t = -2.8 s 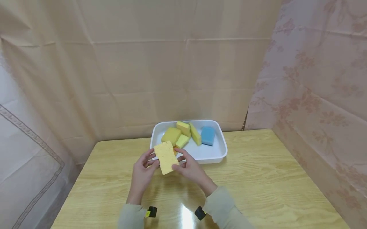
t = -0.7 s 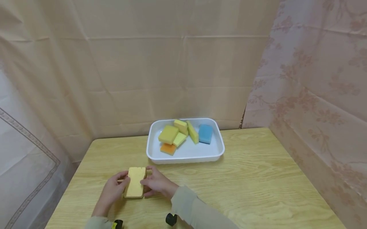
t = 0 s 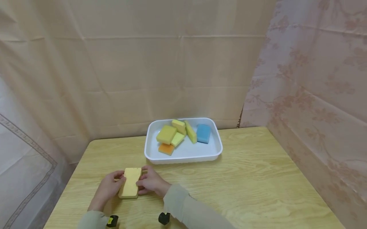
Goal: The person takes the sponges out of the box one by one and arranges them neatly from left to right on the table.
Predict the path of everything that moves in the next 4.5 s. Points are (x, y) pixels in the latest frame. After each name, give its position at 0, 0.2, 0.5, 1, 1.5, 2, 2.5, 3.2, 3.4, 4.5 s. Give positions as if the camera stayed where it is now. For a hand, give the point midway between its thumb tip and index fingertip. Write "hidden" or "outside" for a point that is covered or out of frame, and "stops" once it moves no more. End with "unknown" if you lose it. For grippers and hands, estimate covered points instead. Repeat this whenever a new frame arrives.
pale yellow wavy-edged sponge: (131, 183) (125, 183) (119, 184) (116, 185) (116, 185) (117, 184) (117, 183) (118, 188) stops
left hand: (125, 175) (121, 174) (115, 176) (112, 177) (112, 178) (112, 178) (112, 178) (116, 169) (121, 163) (151, 134)
right hand: (139, 177) (134, 177) (127, 178) (124, 180) (124, 180) (125, 181) (125, 179) (128, 173) (130, 169) (170, 130)

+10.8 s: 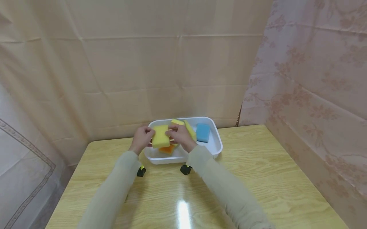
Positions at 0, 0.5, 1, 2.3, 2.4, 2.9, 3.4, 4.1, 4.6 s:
dark yellow rectangular sponge: (161, 136) (159, 141) (156, 145) (141, 164) (140, 166) (137, 174) (138, 178) (138, 181) (139, 183)
left hand: (155, 132) (153, 136) (150, 140) (134, 157) (134, 159) (131, 166) (132, 171) (133, 175) (134, 177)
right hand: (167, 131) (165, 136) (163, 140) (148, 159) (148, 161) (144, 168) (146, 173) (147, 175) (147, 176)

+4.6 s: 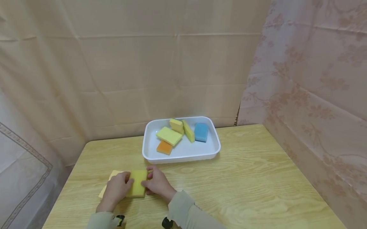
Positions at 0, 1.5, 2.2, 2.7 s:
left hand: (132, 177) (133, 180) (131, 177) (141, 166)
right hand: (145, 176) (144, 178) (145, 175) (153, 163)

